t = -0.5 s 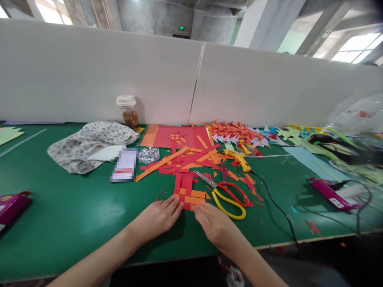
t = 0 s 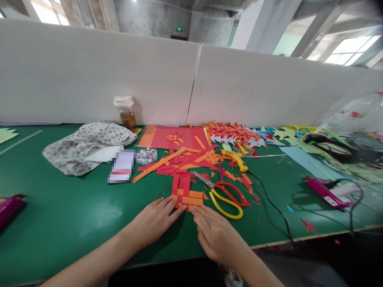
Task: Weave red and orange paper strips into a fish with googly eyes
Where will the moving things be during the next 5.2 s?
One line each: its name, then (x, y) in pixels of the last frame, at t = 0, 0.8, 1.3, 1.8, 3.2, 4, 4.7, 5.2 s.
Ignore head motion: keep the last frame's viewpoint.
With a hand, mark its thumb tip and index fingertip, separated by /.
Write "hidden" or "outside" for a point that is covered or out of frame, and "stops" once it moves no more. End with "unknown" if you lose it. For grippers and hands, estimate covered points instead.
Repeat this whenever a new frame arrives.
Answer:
yellow hot glue gun: (236, 158) (236, 158) (237, 154) (213, 163) (207, 167) (212, 168) stops
left hand: (169, 216)/(185, 207) (166, 216)/(186, 207) (171, 219)/(186, 210) (170, 226)/(188, 212) (171, 223)/(187, 209) (165, 224)/(183, 208) (174, 223)/(186, 210) (173, 224)/(186, 209)
right hand: (200, 228)/(190, 218) (213, 175)/(213, 169) (236, 158)/(243, 154) (217, 171)/(218, 162) (212, 177)/(212, 168) (190, 199)/(186, 194) (192, 198)/(186, 193) (194, 197)/(187, 190)

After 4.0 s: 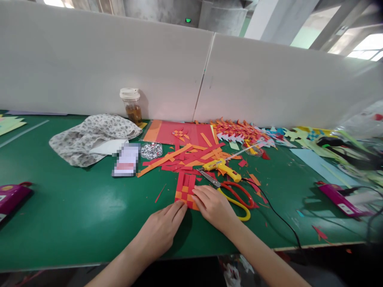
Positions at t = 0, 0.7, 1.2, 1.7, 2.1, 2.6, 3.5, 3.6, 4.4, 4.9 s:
yellow hot glue gun: (220, 167) (220, 167) (220, 167) (220, 167) (220, 167) (220, 166) (207, 170) stops
left hand: (169, 221)/(188, 207) (179, 221)/(191, 208) (177, 222)/(191, 207) (183, 216)/(191, 209) (184, 211)/(192, 200) (185, 214)/(193, 205) stops
right hand: (196, 197)/(191, 193) (198, 197)/(191, 191) (200, 195)/(192, 188) (194, 191)/(194, 176) (200, 208)/(194, 202) (221, 171)/(226, 164) (214, 177)/(216, 172) (214, 176)/(217, 172) (217, 175)/(218, 180) (215, 176)/(217, 178)

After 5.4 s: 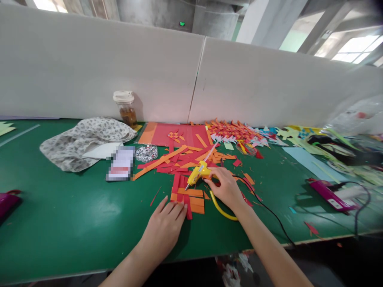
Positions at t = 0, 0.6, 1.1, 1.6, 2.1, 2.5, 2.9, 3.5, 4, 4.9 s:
yellow hot glue gun: (201, 171) (210, 164) (210, 169) (213, 161) (239, 144) (218, 170) (221, 170) stops
left hand: (180, 217)/(188, 208) (179, 215)/(186, 211) (178, 215)/(186, 211) (178, 216)/(187, 210) (178, 217)/(187, 210) (179, 216)/(187, 209) (179, 217)/(188, 206) (179, 217)/(188, 206) (176, 215)/(185, 206) (175, 198)/(172, 186)
right hand: (208, 178)/(210, 179) (212, 173)/(217, 171) (213, 174)/(218, 176) (219, 172)/(222, 175) (241, 161)/(247, 162) (219, 175)/(223, 176) (186, 185)/(191, 185) (187, 185)/(188, 183) (189, 194)/(187, 195) (192, 196)/(191, 197)

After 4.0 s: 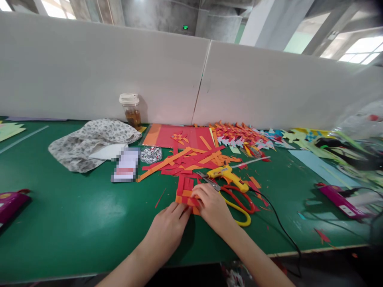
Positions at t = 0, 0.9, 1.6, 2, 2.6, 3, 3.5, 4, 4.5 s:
left hand: (181, 218)/(191, 210) (181, 200)/(177, 188) (180, 200)/(176, 187) (179, 201)/(176, 190) (179, 201)/(177, 186) (178, 199)/(184, 192) (184, 200)/(187, 199) stops
right hand: (195, 197)/(192, 198) (198, 199)/(196, 201) (197, 199)/(196, 201) (198, 199)/(195, 200) (196, 199)/(195, 200) (199, 198)/(196, 200) (197, 197)/(196, 200) (206, 193)/(201, 193) (199, 199)/(199, 195)

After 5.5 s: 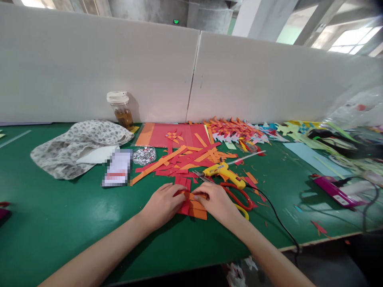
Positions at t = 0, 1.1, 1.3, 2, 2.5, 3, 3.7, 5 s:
left hand: (181, 200)/(185, 201) (180, 200)/(185, 202) (180, 200)/(185, 201) (180, 199)/(185, 199) (181, 198)/(184, 198) (179, 196)/(179, 194) (173, 215)/(171, 192) (180, 202)/(182, 194)
right hand: (196, 195)/(191, 196) (195, 195)/(191, 194) (196, 194)/(191, 195) (197, 196)/(192, 197) (195, 206)/(189, 201) (193, 200)/(190, 202) stops

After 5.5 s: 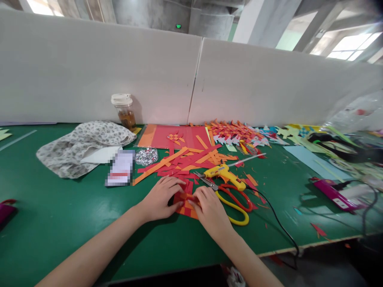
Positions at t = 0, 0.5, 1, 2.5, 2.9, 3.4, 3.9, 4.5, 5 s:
left hand: (182, 203)/(186, 196) (181, 204)/(188, 195) (182, 204)/(187, 201) (189, 218)/(184, 205) (188, 216)/(184, 206) (187, 209)/(184, 204) (187, 208)/(185, 202) (188, 211)/(186, 202) (187, 208)/(188, 200)
right hand: (193, 199)/(194, 202) (192, 199)/(194, 202) (193, 199)/(194, 203) (192, 198)/(194, 201) (192, 197)/(194, 201) (192, 197)/(194, 201) (191, 197)/(196, 203) (192, 198)/(190, 193) (193, 199)/(190, 194)

